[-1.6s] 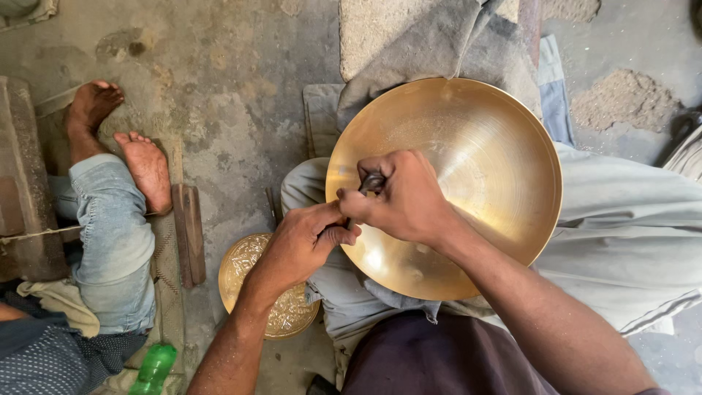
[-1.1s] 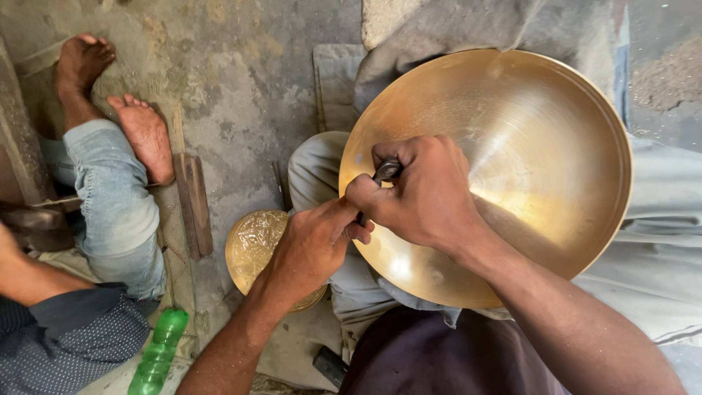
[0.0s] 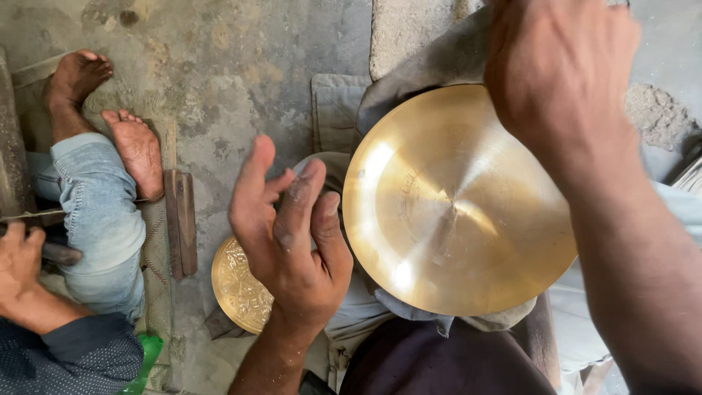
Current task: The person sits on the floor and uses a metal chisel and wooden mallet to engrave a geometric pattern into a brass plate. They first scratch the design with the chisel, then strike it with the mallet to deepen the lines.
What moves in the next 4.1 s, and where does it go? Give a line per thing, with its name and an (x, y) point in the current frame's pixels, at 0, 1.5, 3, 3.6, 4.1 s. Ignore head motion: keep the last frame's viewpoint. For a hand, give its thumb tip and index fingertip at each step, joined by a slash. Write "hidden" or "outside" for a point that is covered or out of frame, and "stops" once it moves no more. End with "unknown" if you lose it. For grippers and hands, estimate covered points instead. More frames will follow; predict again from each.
large plain brass plate: (461, 200) (465, 195) (468, 196) (473, 191) (473, 191)
dark metal divider compass: hidden (506, 229) (419, 160) (412, 240) (391, 224)
left hand: (324, 198)/(301, 170) (453, 213)/(423, 174) (446, 221)/(421, 183) (382, 247)/(397, 224) (386, 267)/(385, 250)
right hand: (520, 2)/(520, 11) (492, 266)/(537, 267) (407, 193)/(451, 210) (396, 233)/(429, 234) (366, 218)/(410, 227)

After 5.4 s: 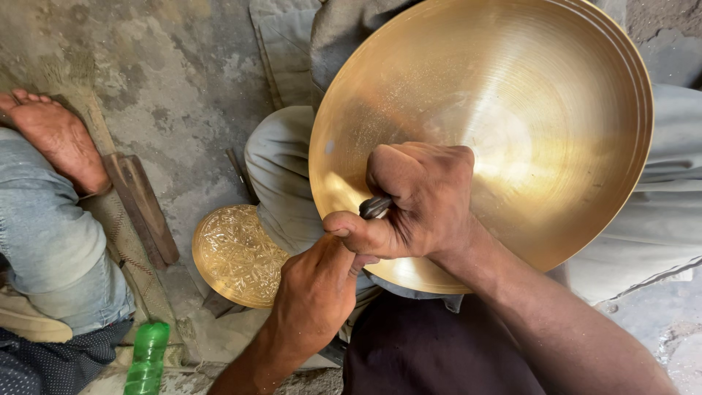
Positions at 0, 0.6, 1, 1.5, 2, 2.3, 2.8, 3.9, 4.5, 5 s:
large plain brass plate: (480, 140) (480, 140) (480, 140) (480, 140) (462, 166) (479, 143) (471, 150) (485, 150) (491, 150) (494, 145)
dark metal divider compass: (374, 208) (372, 210) (371, 208) (395, 189) (421, 137) (358, 116) (393, 114) (348, 128) (342, 137) (340, 141)
left hand: (363, 257)/(360, 231) (361, 258)/(358, 229) (365, 257)/(360, 232) (336, 197)/(363, 160) (294, 201)/(219, 168) (344, 234)/(324, 207) (284, 193)/(283, 161) (335, 206)/(317, 173) (340, 202)/(322, 167) (354, 232)/(338, 207)
right hand: (326, 229)/(401, 200) (326, 219)/(402, 203) (327, 219)/(399, 198) (392, 165)/(426, 176) (439, 196)/(495, 183) (370, 153)/(413, 163) (402, 157)/(449, 149) (366, 172)/(398, 184) (371, 183)/(396, 192) (360, 183)/(395, 194)

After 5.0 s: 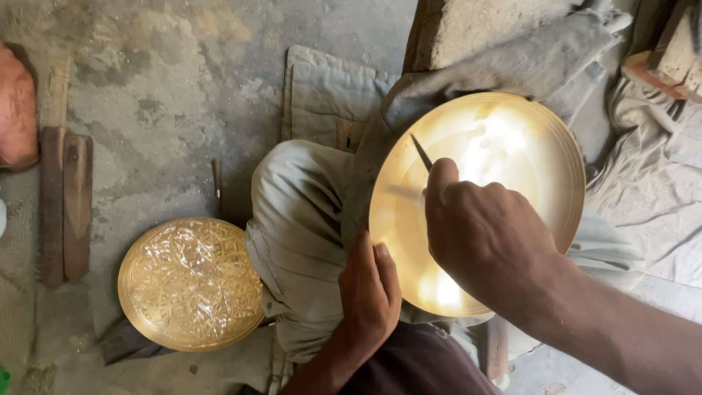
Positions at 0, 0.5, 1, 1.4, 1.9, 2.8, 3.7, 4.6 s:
large plain brass plate: (477, 204) (475, 205) (475, 202) (481, 201) (478, 202) (456, 208) (446, 211) (486, 196)
dark metal divider compass: (426, 160) (423, 160) (424, 157) (433, 150) (423, 160) (405, 159) (393, 208) (461, 215)
left hand: (383, 247)/(369, 224) (350, 203)/(349, 176) (396, 158)/(400, 123) (378, 234)/(370, 212) (378, 241)/(357, 206) (365, 208)/(360, 183) (408, 133)/(411, 120) (422, 244)/(418, 231)
right hand: (436, 194)/(460, 208) (433, 196)/(455, 210) (432, 192)/(454, 200) (442, 187)/(466, 201) (434, 193)/(460, 204) (414, 207)/(426, 201) (402, 252)/(412, 234) (441, 231)/(481, 230)

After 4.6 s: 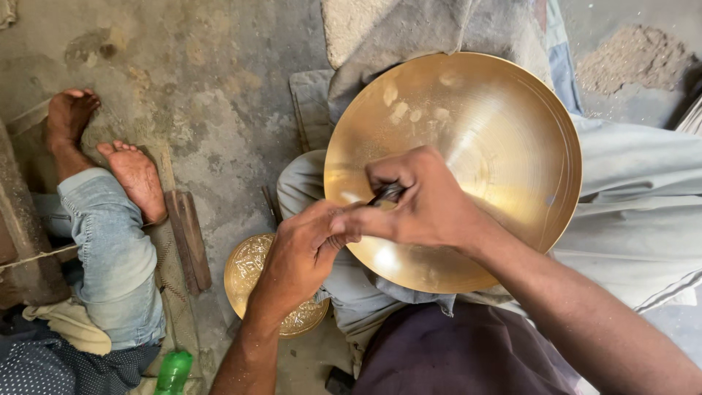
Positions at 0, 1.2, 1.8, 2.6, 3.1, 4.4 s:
dark metal divider compass: (384, 196) (368, 192) (363, 185) (370, 213) (375, 211) (357, 129)
left hand: (355, 230)/(354, 219) (346, 238)/(350, 219) (356, 236)/(356, 211) (344, 249)/(358, 225) (344, 239)/(356, 221) (331, 199)/(319, 170)
right hand: (349, 218)/(403, 207) (345, 190)/(379, 193) (343, 180)/(376, 184) (337, 200)/(383, 197) (333, 214)/(387, 200) (359, 152)/(399, 167)

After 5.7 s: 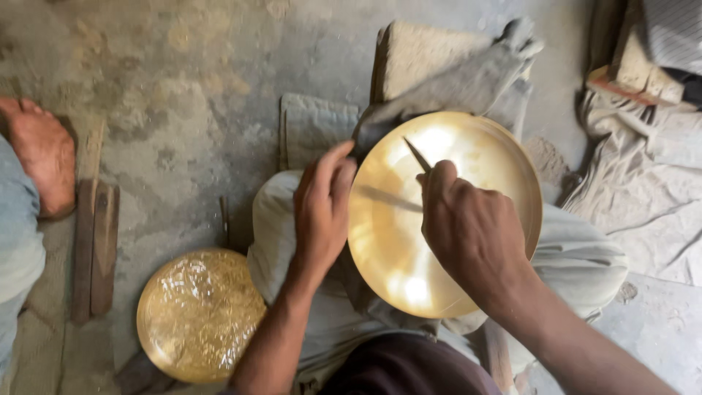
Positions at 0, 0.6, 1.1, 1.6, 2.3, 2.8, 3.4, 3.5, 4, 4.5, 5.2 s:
large plain brass plate: (444, 214) (449, 224) (441, 223) (429, 216) (431, 195) (424, 197) (433, 210) (434, 211) (446, 224) (448, 216) (442, 211)
dark metal divider compass: (422, 162) (389, 183) (404, 158) (426, 143) (386, 153) (378, 172) (395, 156) (384, 166) (432, 161) (384, 186) (387, 185)
left hand: (346, 172)/(345, 150) (366, 152)/(371, 137) (341, 218)/(339, 201) (348, 168)/(348, 151) (380, 107)/(385, 99) (348, 147)/(354, 137) (353, 149)/(354, 138) (355, 156)/(356, 145) (334, 184)/(335, 171) (362, 163)/(368, 146) (348, 205)/(348, 184)
right hand: (421, 189)/(450, 205) (409, 212)/(423, 217) (406, 199)/(418, 200) (414, 188)/(426, 182) (392, 187)/(399, 181) (388, 183)/(393, 182) (385, 207)/(407, 197) (385, 219)/(403, 211) (434, 194)/(442, 162) (400, 221)/(413, 224) (399, 219)/(413, 226)

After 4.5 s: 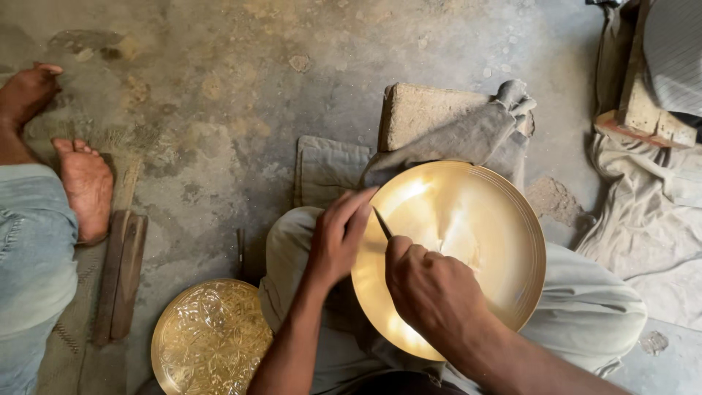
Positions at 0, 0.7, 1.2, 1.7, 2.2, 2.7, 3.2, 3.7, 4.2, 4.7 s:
large plain brass plate: (448, 260) (447, 256) (448, 255) (450, 247) (460, 255) (465, 252) (458, 246) stops
dark metal divider compass: (386, 229) (389, 228) (408, 224) (386, 254) (441, 289) (493, 256) (474, 256) (473, 258) (586, 260) hidden
left hand: (367, 207)/(373, 190) (353, 245)/(354, 225) (339, 219)/(352, 207) (350, 260)/(351, 247) (383, 194)/(386, 172) (419, 253)/(423, 214) (475, 263)/(441, 214) (476, 263)/(440, 221) (464, 294)/(427, 229) (229, 365)/(214, 352)
right hand: (401, 264)/(413, 268) (401, 261)/(413, 269) (409, 249)/(434, 256) (417, 286)/(419, 274) (447, 317)/(445, 281) (508, 252)/(485, 252) (530, 268)/(488, 284) (524, 268)/(484, 288) (650, 280)/(578, 291) unknown

